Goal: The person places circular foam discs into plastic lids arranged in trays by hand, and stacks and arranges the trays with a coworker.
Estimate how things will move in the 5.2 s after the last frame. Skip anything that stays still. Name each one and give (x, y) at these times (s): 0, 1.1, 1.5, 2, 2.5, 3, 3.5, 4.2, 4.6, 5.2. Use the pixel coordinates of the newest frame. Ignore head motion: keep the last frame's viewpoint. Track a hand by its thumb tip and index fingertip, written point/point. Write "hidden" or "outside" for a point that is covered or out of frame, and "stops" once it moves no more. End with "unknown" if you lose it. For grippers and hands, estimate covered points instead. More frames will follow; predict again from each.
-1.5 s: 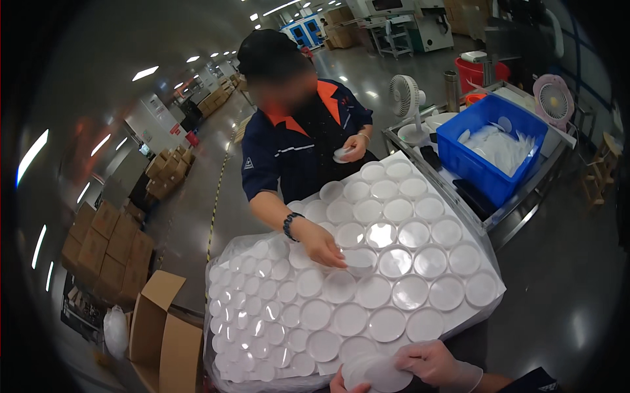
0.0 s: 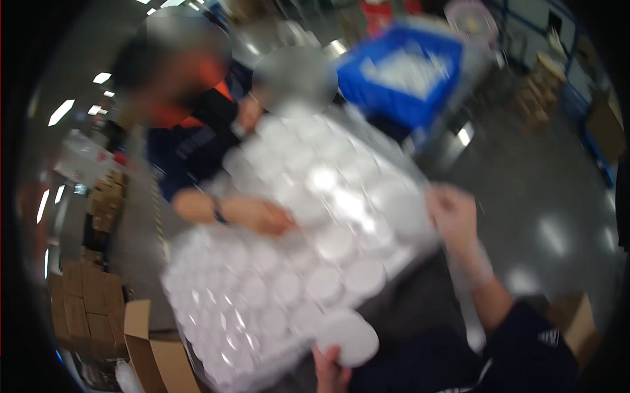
stack of white foam discs: (346, 339) (372, 326) (356, 306) (359, 312) (296, 284) (302, 255) (391, 286) (379, 326) (384, 331) (315, 265)
white foam disc: (406, 211) (416, 247) (340, 260) stops
white foam disc: hidden hidden (365, 299) (387, 291) (324, 163) (383, 252) stops
white foam disc: hidden hidden hidden hidden hidden hidden (405, 279) (395, 318) (399, 325) (344, 241)
left hand: (334, 347)/(330, 321) (363, 331)/(355, 314) (359, 314)/(341, 301) (346, 317)/(341, 303) (273, 290)/(268, 266) (300, 262)/(280, 245) (395, 295)/(374, 277) (399, 328)/(363, 325) (402, 335)/(370, 330) (314, 268)/(299, 254)
right hand: (431, 198)/(427, 201) (414, 264)/(425, 258) (373, 306)/(369, 280) (398, 271)/(395, 276) (331, 152)/(338, 136) (323, 253)/(327, 222) (412, 279)/(412, 266) (414, 324)/(417, 309) (414, 323)/(422, 305) (355, 228)/(354, 237)

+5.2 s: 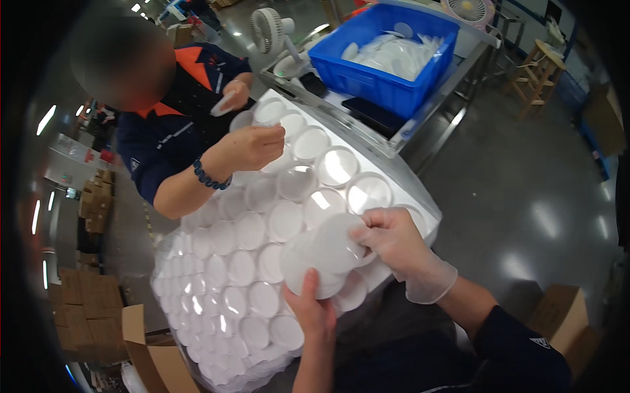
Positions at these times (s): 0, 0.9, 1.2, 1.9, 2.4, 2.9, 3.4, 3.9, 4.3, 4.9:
stack of white foam discs: (311, 267) (296, 320) (301, 328) (318, 344) outside (315, 388) outside (276, 381) (276, 375) (272, 364)
white tray sheet of plastic lids: (300, 192) (300, 192) (300, 192) (300, 192) (300, 192) (300, 192) (300, 192) (250, 267) (245, 262) (238, 264)
white foam disc: (409, 220) (409, 220) (409, 220) (409, 220) (409, 220) (409, 220) (409, 220) (379, 253) (379, 250) (376, 247)
white foam disc: (340, 243) (340, 215) (343, 215) (351, 215) (335, 278) (335, 278) (335, 278) (334, 280) (332, 275) (327, 283)
left hand: (310, 270)/(295, 256) (289, 329)/(277, 309) (295, 336)/(281, 317) (311, 354)/(298, 333) (307, 387)/(304, 367) (329, 382)/(319, 364) outside/(251, 386) (287, 390)/(270, 370) (285, 383)/(266, 365) (278, 371)/(264, 351)
right hand: (350, 229)/(350, 238) (344, 217)/(345, 205) (344, 239)/(340, 214) (347, 233)/(342, 213) outside outside/(308, 386) (417, 200)/(417, 200) (399, 210)/(403, 206) (404, 209)/(407, 214) (406, 201)/(411, 208)

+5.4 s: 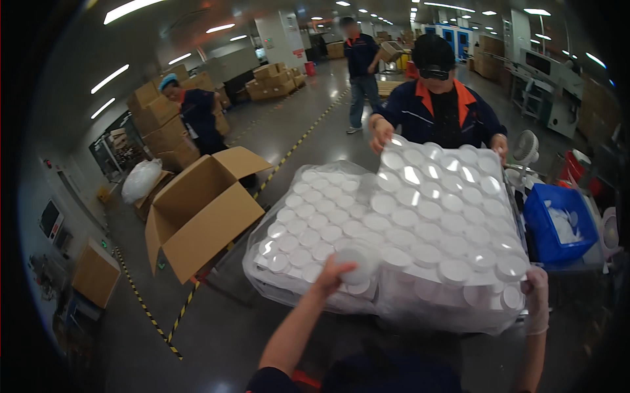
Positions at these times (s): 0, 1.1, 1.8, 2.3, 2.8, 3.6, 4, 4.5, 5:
stack of white foam discs: (355, 263) (249, 256) (249, 262) (249, 262) (249, 264) (368, 322) (402, 323) (400, 306) (379, 307)
white tray sheet of plastic lids: (443, 208) (333, 225) stops
white foam disc: (511, 267) (354, 277) (356, 285) (354, 284) (353, 283) (362, 279) stops
white foam disc: (481, 258) (335, 262) (339, 265) (338, 265) (337, 264) (343, 263) stops
left hand: (354, 265)/(361, 253) (247, 255)/(255, 252) (248, 262)/(252, 257) (248, 262)/(252, 257) (248, 265)/(252, 259) (353, 311)/(372, 308) (395, 334)/(392, 310) (402, 311)/(394, 292) (391, 319)/(366, 293)
right hand: (531, 270)/(529, 280) (365, 287)/(363, 296) (371, 292)/(372, 298) (368, 298)/(364, 299) (370, 294)/(369, 296) (355, 333)/(370, 303) (412, 318)/(430, 297) (418, 306)/(420, 297) (407, 305)/(419, 296)

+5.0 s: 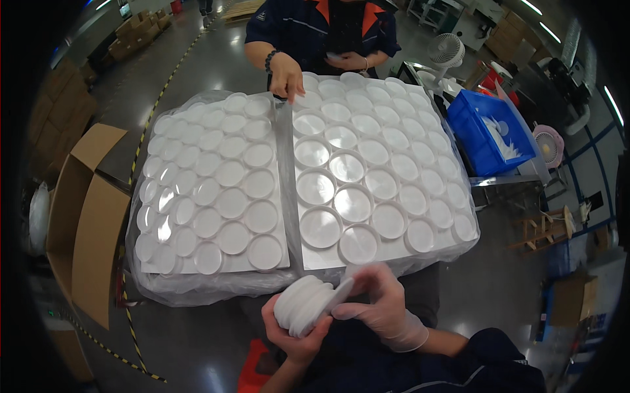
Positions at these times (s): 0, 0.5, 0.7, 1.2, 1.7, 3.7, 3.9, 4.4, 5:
stack of white foam discs: (303, 306) (299, 301) (293, 308) (282, 299) (287, 287) (348, 271) (358, 263) (376, 264) (359, 255)
white foam disc: (333, 299) (326, 294) (322, 296) (336, 247) (320, 228) stops
white foam disc: hidden hidden hidden hidden hidden hidden (368, 263) (413, 237) (419, 234)
left hand: (327, 317)/(278, 291) (318, 310)/(279, 286) (318, 317)/(269, 299) (284, 309)/(266, 290) (287, 296)/(270, 277) (352, 275)/(335, 258) (365, 270)/(345, 250) (379, 267)/(367, 252) (369, 266)/(345, 244)
right hand: (342, 297)/(354, 276) (349, 295)/(348, 277) (343, 307)/(344, 277) (354, 240)/(348, 244) (322, 240)/(321, 221) (383, 234)/(388, 224) (381, 266)/(389, 256) (428, 235)/(432, 229) (384, 256)/(388, 242)

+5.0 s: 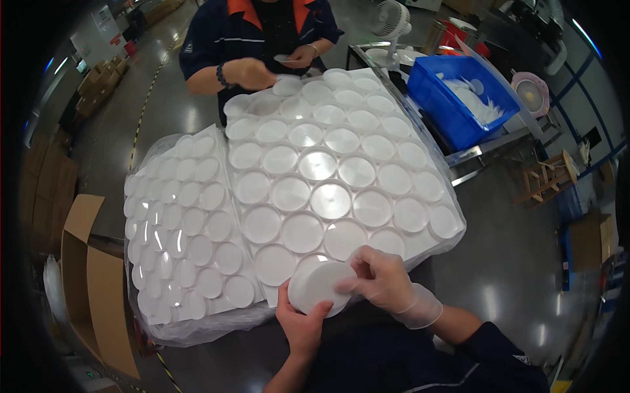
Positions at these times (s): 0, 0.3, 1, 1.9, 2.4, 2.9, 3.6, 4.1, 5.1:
stack of white foam discs: (319, 287) (280, 290) (266, 286) (248, 282) (255, 268) (263, 261) (292, 239) (288, 243) (323, 247)
white foam disc: (328, 283) (286, 285) (303, 234) stops
white foam disc: hidden hidden hidden hidden (262, 264) (295, 195) stops
white foam disc: hidden hidden hidden hidden hidden hidden (300, 232) (333, 201) (332, 201)
left hand: (329, 298)/(303, 277) (287, 298)/(263, 284) (267, 293)/(251, 280) (242, 286)/(234, 274) (257, 271)/(241, 263) (251, 269)/(251, 251) (300, 246)/(280, 231) (279, 251)/(275, 235) (320, 252)/(309, 237)
right hand: (343, 285)/(348, 267) (313, 280)/(308, 267) (303, 245)/(303, 232) (276, 220)/(272, 213) (270, 259)/(276, 246) (307, 177)/(310, 175) (309, 224)/(320, 215) (342, 194)/(348, 189) (390, 200)/(391, 202)

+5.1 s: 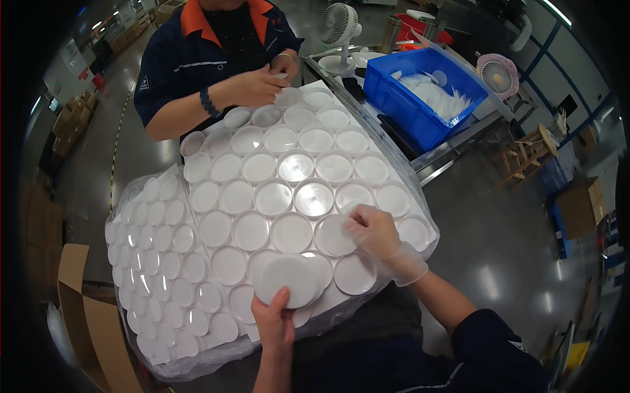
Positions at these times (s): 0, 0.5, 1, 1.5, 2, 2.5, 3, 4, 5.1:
stack of white foam discs: (289, 281) (312, 277) (340, 268) (349, 279) (356, 308) (353, 321) (346, 321) (335, 303) (343, 284)
white foam disc: hidden hidden hidden (367, 269) (385, 297) (380, 311) (374, 312) (383, 232) (378, 235)
white foam disc: hidden hidden hidden hidden hidden hidden hidden (335, 300) (416, 226)
left hand: (285, 288)/(276, 271) (312, 283)/(296, 266) (353, 281)/(329, 258) (365, 293)/(333, 270) (360, 310)/(322, 304) (365, 320)/(320, 313) (352, 322)/(306, 311) (338, 314)/(317, 292) (349, 293)/(330, 275)
right hand: (352, 221)/(354, 223) (334, 252)/(331, 234) (372, 262)/(377, 235) (389, 279)/(387, 261) (386, 306)/(405, 274) (385, 316)/(403, 290) (384, 316)/(402, 289) (395, 230)/(400, 238) (431, 223)/(433, 222)

